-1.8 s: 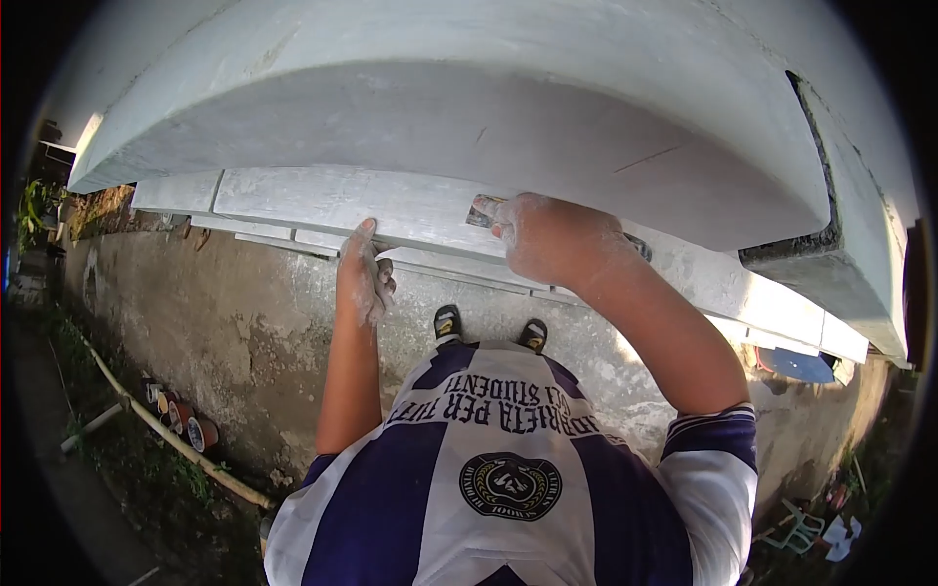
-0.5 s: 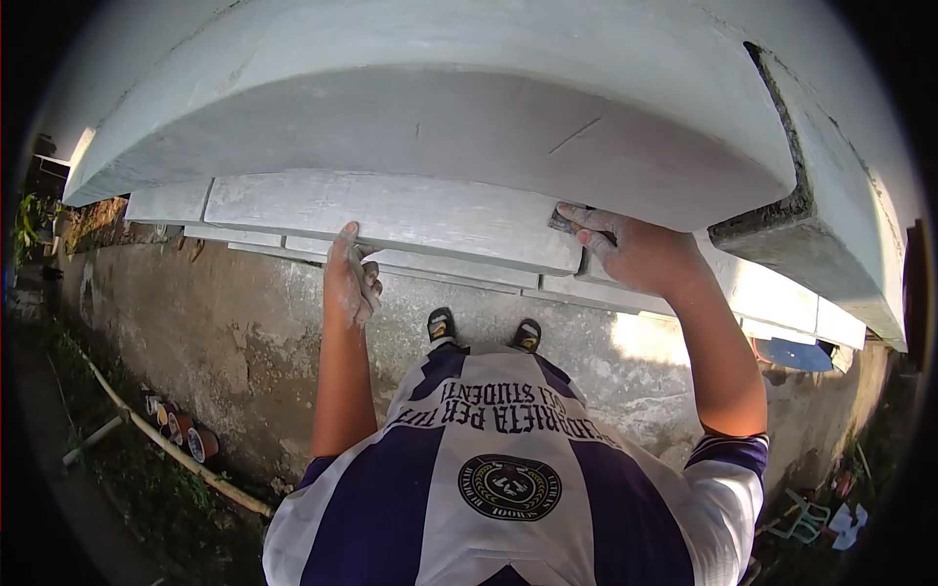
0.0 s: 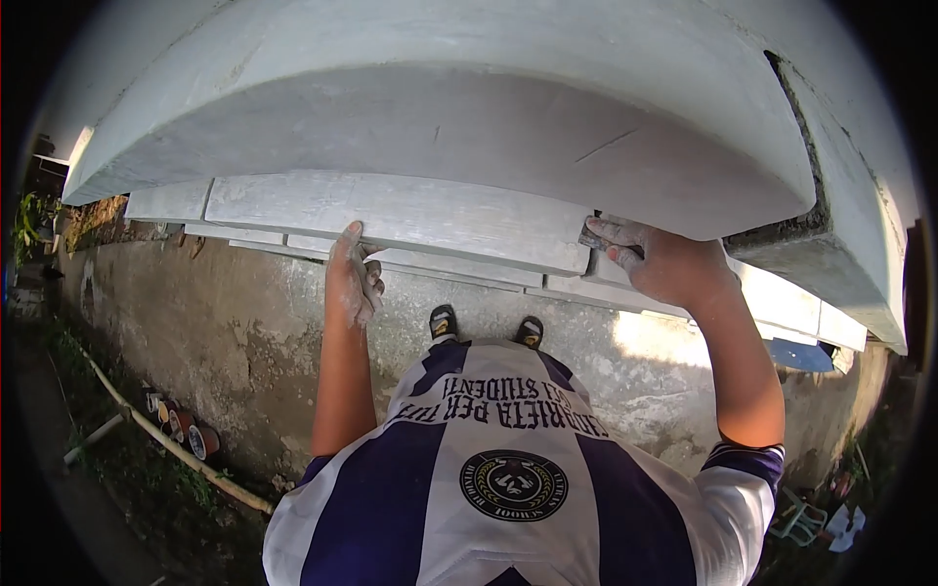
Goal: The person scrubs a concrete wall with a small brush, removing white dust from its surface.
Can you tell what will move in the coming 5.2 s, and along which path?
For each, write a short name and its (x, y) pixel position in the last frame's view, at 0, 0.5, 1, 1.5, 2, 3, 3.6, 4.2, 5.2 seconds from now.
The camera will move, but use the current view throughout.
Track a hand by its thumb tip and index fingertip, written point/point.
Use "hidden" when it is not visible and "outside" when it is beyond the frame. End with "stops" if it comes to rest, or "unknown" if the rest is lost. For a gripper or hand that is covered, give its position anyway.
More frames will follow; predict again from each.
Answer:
small paintbrush: (598, 239) (606, 233) (522, 225) (531, 240) (604, 265) (603, 268) (422, 223) (670, 285) (724, 362)
right hand: (616, 248)/(605, 223) (629, 242)/(624, 219) (557, 241)/(555, 215) (552, 254)/(542, 231) (621, 277)/(604, 250) (627, 277)/(636, 260) (447, 238)/(441, 222) (679, 328)/(677, 277) (719, 374)/(728, 362)

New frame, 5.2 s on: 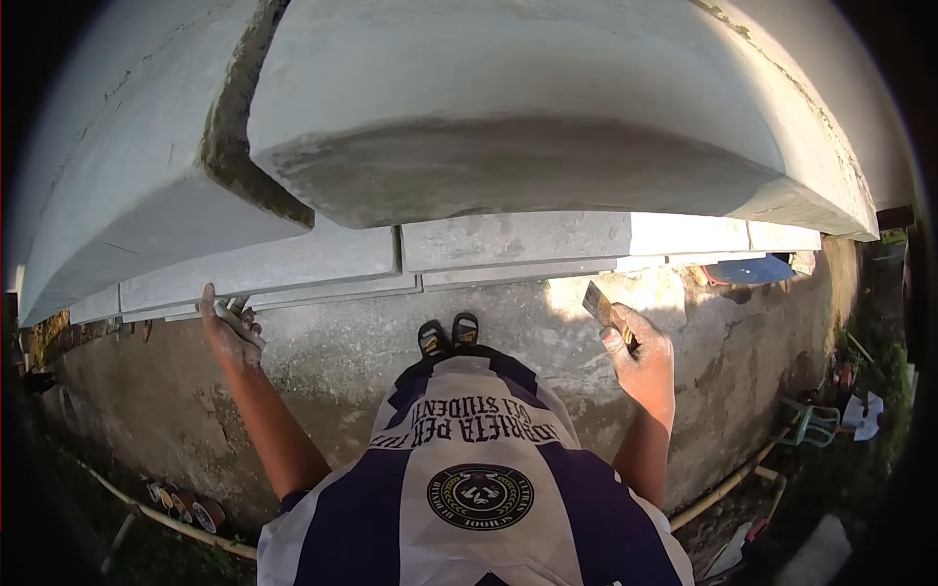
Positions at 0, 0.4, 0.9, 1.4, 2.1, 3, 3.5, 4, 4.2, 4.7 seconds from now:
small paintbrush: (610, 316) (634, 283) (680, 229) (627, 222) (670, 232) (679, 232) (550, 235) (694, 247) (656, 248) (643, 244)
slim dust-covered scraper tool: (237, 325) (358, 355) (444, 319) (430, 319) (418, 318) (414, 316) (413, 317) (409, 317) (410, 317) (397, 319)
left hand: (206, 287)/(229, 290) (331, 319)/(341, 314) (405, 276)/(429, 269) (397, 275)/(429, 275) (398, 270)/(430, 274) stops
right hand: (605, 332)/(617, 314) (634, 299)/(643, 282) (696, 246)/(690, 223) (641, 231)/(636, 208) (657, 231)/(658, 216) (679, 230)/(683, 216) (571, 243)/(570, 215) (698, 256)/(696, 234) (666, 250)/(664, 225) (652, 255)/(651, 234)

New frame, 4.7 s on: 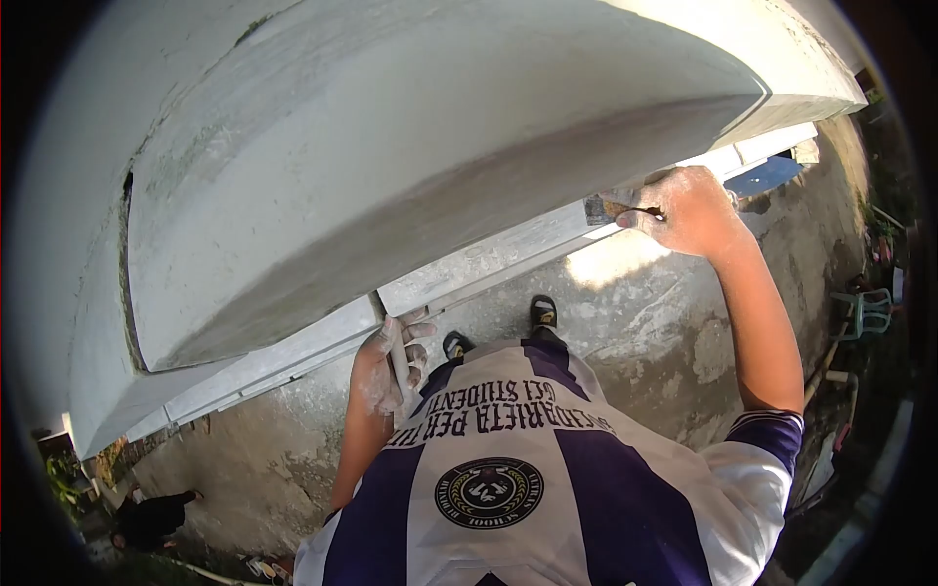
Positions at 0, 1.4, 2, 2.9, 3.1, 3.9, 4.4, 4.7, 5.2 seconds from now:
small paintbrush: (613, 211) (583, 212) hidden hidden hidden hidden hidden (368, 278) (426, 248)
right hand: (625, 220)/(619, 196) (577, 210)/(562, 181) (550, 200)/(542, 173) (565, 222)/(553, 208) (559, 213)/(545, 200) (478, 225)/(458, 214) (438, 243)/(420, 229) (391, 271)/(373, 253) (448, 254)/(421, 228)

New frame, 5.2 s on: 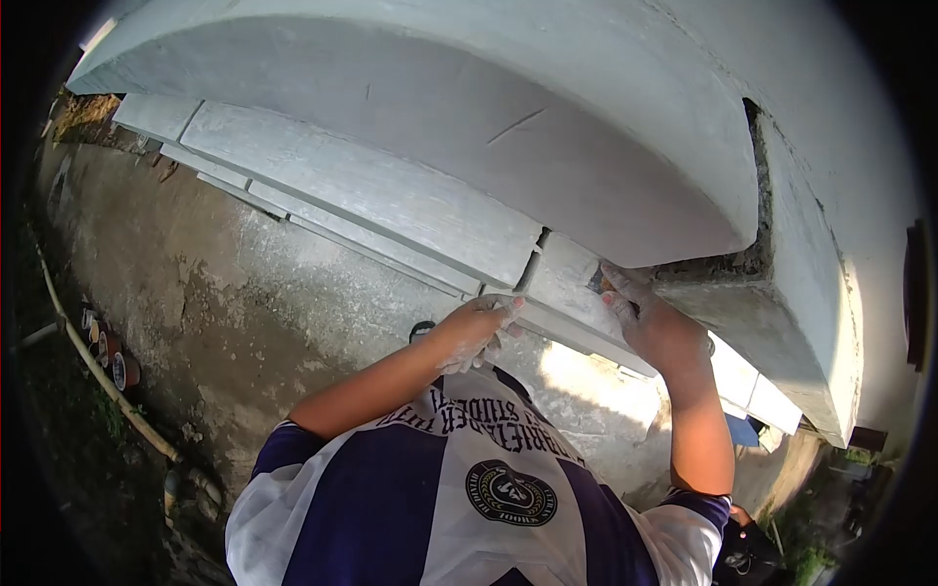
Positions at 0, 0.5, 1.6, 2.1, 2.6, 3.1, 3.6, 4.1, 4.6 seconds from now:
small paintbrush: (602, 283) (559, 258) (589, 293) (655, 326) (672, 327) (623, 296) (607, 288) (574, 271) (578, 270)
slim dust-covered scraper tool: (481, 334) (484, 339) (507, 333) (497, 312) stops
left hand: (523, 298)/(517, 317) (521, 298)/(522, 315) (522, 297)/(526, 308) (522, 295)/(514, 299) (523, 292)/(517, 299) stops
right hand: (614, 302)/(612, 268) (578, 285)/(576, 251) (610, 315)/(601, 291) (666, 337)/(660, 314) (682, 338)/(679, 316) (638, 312)/(631, 284) (627, 305)/(619, 278) (589, 286)/(578, 257) (595, 291)/(587, 263)

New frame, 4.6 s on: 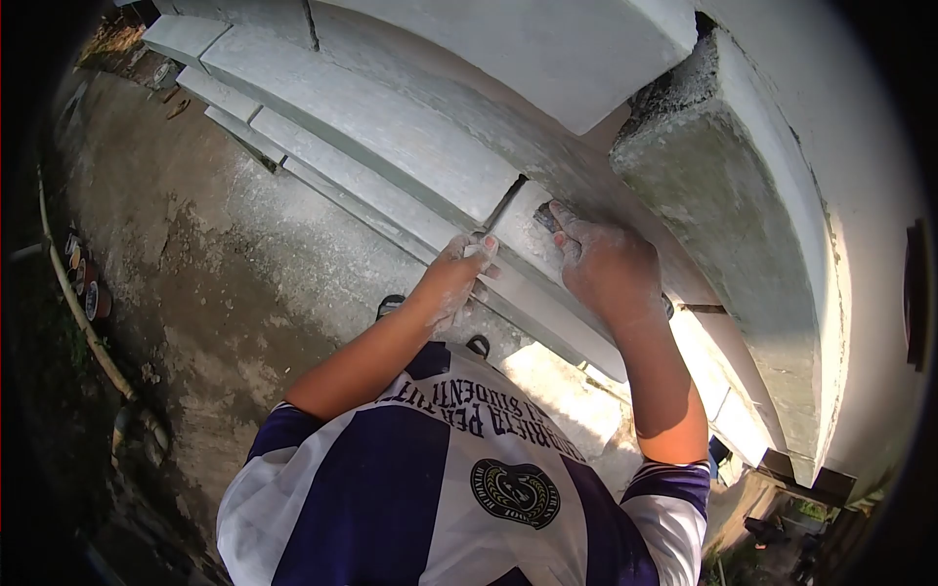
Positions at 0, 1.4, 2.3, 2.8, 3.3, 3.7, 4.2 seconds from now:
small paintbrush: (551, 221) (582, 239) (564, 267) (584, 300) (570, 293) (528, 244) (610, 304)
left hand: (494, 235)/(490, 251) (492, 236)/(488, 252) (493, 239)/(486, 252) (486, 238)/(481, 254) (485, 240)/(477, 259) (490, 251)/(478, 264) (495, 264)/(483, 257)
right hand: (566, 243)/(561, 217) (591, 251)/(590, 222) (575, 289)/(583, 277) (593, 319)/(594, 292) (578, 310)/(587, 296) (546, 258)/(544, 235) (608, 318)/(614, 292)

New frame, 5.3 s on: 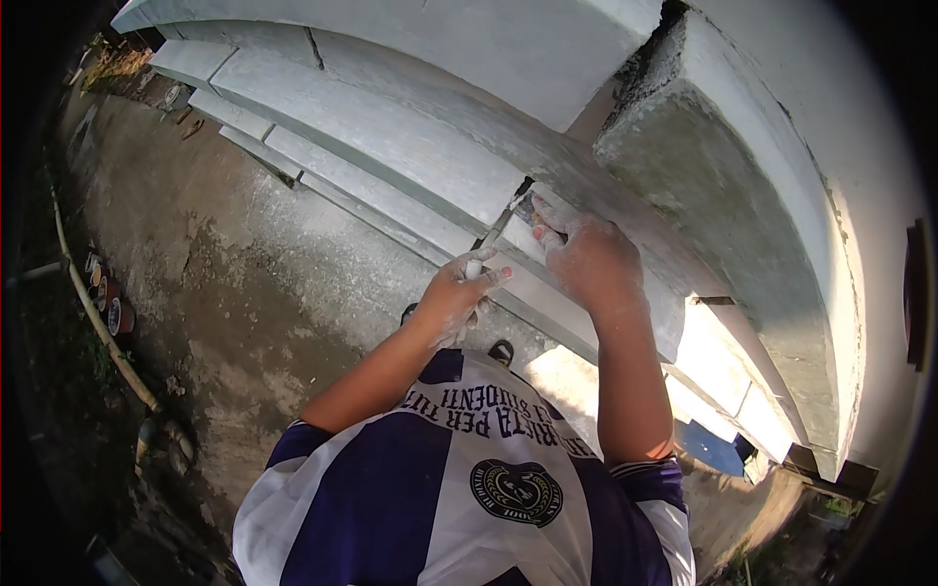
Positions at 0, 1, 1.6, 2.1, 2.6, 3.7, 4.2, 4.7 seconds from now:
small paintbrush: (532, 215) (590, 242) (563, 226) (554, 222) (547, 222) (518, 244) (505, 242) (568, 271)
slim dust-covered scraper tool: (473, 272) (484, 287) (488, 298) (481, 297) (470, 300) (462, 301) (449, 292) (436, 288)
left hand: (507, 275)/(493, 258) (516, 292)/(504, 267) (521, 299)/(511, 276) (514, 299)/(505, 275) (503, 302)/(493, 277) (489, 301)/(489, 284) (474, 289)/(478, 278) (460, 281)/(465, 274)
right hand: (552, 235)/(552, 219) (604, 257)/(604, 236) (581, 247)/(580, 224) (573, 240)/(571, 217) (562, 242)/(570, 225) (544, 261)/(539, 241) (528, 258)/(526, 233) (575, 286)/(580, 266)

